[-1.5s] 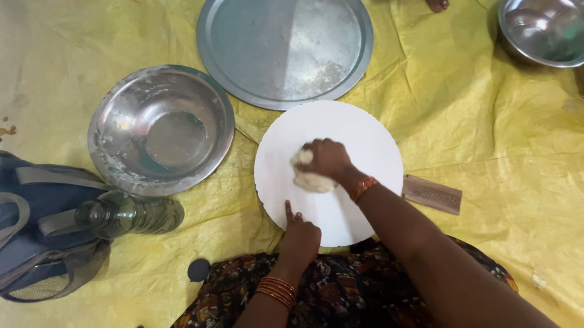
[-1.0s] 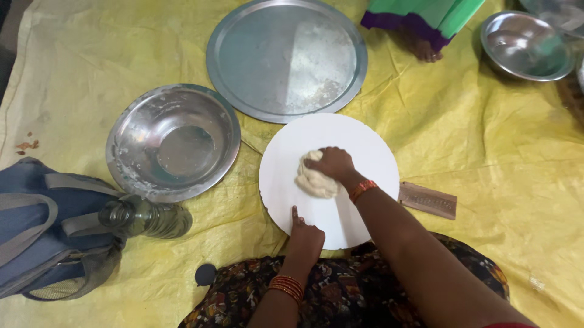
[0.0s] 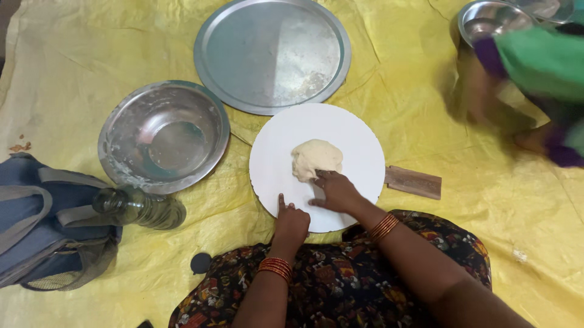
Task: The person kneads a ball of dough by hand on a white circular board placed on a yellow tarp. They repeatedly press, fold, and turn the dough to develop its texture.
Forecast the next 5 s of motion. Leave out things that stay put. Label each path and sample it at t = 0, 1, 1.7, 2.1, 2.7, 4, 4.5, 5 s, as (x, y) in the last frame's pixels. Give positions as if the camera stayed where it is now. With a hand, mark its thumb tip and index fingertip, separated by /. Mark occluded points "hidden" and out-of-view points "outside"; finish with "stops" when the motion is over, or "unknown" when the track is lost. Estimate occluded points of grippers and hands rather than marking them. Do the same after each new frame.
ball of pale dough: (317, 159) (306, 154) (320, 184) (320, 166) (313, 161) (309, 158) (304, 140) (318, 182)
right hand: (310, 205)/(313, 177) (287, 148)/(297, 145) (312, 200)/(320, 178) (330, 173)/(334, 176) (286, 173)/(293, 145) (289, 175)/(297, 148) (291, 129)/(307, 127) (304, 188)/(312, 180)

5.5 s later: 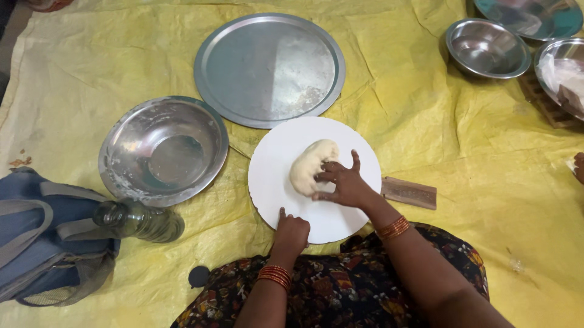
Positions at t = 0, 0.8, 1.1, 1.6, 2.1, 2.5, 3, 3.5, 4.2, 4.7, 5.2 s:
ball of pale dough: (311, 167) (313, 186) (308, 180) (303, 175) (324, 205) (314, 172) (310, 181) (327, 192) (303, 169) (317, 174) (319, 213)
left hand: (304, 243)/(298, 239) (305, 244)/(300, 239) (303, 232)/(300, 237) (302, 234)/(300, 240) (306, 242)/(297, 238) (305, 240)/(297, 235) (307, 241)/(298, 233) (305, 243)/(298, 239) (297, 246)/(293, 250) (301, 238)/(299, 243) (305, 251)/(295, 244)
right hand: (314, 198)/(319, 182) (297, 181)/(315, 157) (281, 182)/(284, 156) (284, 160)/(297, 156) (312, 195)/(324, 187) (307, 216)/(307, 179) (292, 161)/(295, 149) (313, 217)/(304, 194) (283, 157)/(291, 152) (311, 155)/(321, 154) (307, 203)/(314, 197)

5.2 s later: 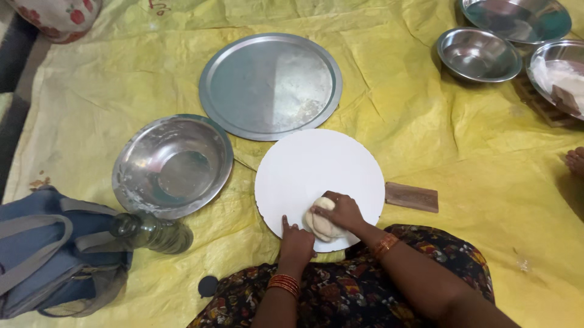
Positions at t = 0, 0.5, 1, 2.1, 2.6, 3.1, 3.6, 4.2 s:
ball of pale dough: (326, 219) (319, 190) (314, 188) (308, 178) (309, 198) (315, 196) (309, 201) (307, 185)
left hand: (313, 257)/(304, 250) (317, 253)/(306, 243) (330, 217)/(323, 191) (322, 188)/(304, 174) (326, 238)/(317, 219) (324, 232)/(312, 202) (313, 240)/(312, 225) (293, 239)/(287, 231)
right hand: (313, 210)/(321, 203) (322, 225)/(319, 213) (333, 213)/(339, 204) (330, 224)/(341, 211) (329, 211)/(334, 205) (326, 179)/(329, 181) (316, 204)/(317, 182) (293, 201)/(296, 178)

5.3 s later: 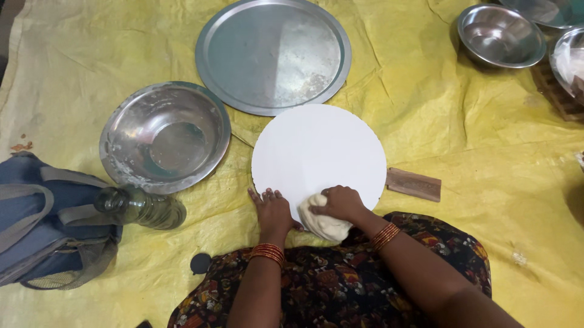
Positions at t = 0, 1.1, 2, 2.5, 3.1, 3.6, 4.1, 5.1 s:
ball of pale dough: (324, 217) (307, 165) (312, 185) (329, 136) (313, 168) (313, 156) (317, 165) (324, 175)
left hand: (302, 230)/(274, 193) (298, 233)/(282, 212) (300, 232)/(284, 214) (301, 232)/(285, 211) (301, 230)/(284, 208) (302, 233)/(285, 211) (299, 231)/(284, 212) (303, 232)/(286, 206)
right hand: (309, 209)/(327, 207) (286, 191)/(284, 158) (296, 179)/(309, 177) (321, 179)/(334, 145) (309, 183)/(309, 173) (283, 169)/(289, 160) (286, 175)/(300, 171) (330, 200)/(332, 192)

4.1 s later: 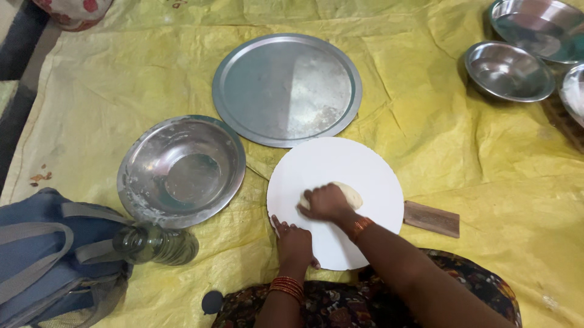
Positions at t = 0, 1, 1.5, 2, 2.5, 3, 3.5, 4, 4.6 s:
ball of pale dough: (332, 198) (340, 208) (339, 205) (331, 186) (337, 205) (333, 200) (320, 177) (341, 220) (339, 202)
right hand: (300, 208)/(315, 204) (346, 235)/(348, 225) (308, 218)/(320, 188) (315, 169)/(325, 169) (323, 221)/(333, 195) (312, 226)/(319, 192) (306, 162)/(315, 161) (323, 235)/(333, 226) (343, 226)/(354, 223)

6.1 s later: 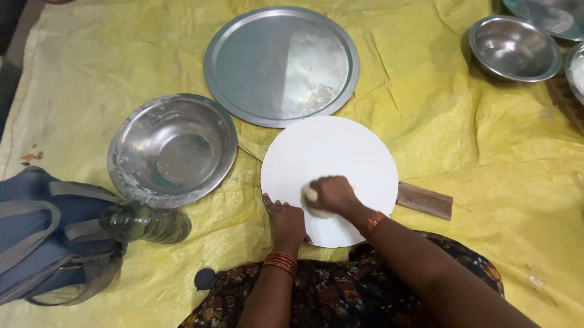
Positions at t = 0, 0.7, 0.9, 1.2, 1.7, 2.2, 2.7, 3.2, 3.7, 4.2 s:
ball of pale dough: (320, 199) (321, 180) (320, 181) (314, 179) (310, 158) (322, 201) (327, 178) (318, 192) (315, 190) (316, 186)
left hand: (305, 240)/(288, 225) (308, 241)/(290, 223) (305, 245)/(290, 222) (306, 249)/(292, 227) (308, 250)/(292, 229) (307, 228)/(300, 219) (307, 248)/(290, 223) (301, 209)/(287, 202) (320, 202)/(317, 167) (308, 171)/(300, 173)
right hand: (306, 202)/(315, 192) (324, 205)/(326, 193) (325, 176)/(330, 155) (296, 199)/(291, 169) (298, 147)/(306, 144) (311, 218)/(313, 204) (309, 227)/(312, 186) (338, 206)/(344, 165) (313, 194)/(319, 171) (311, 166)/(321, 170)

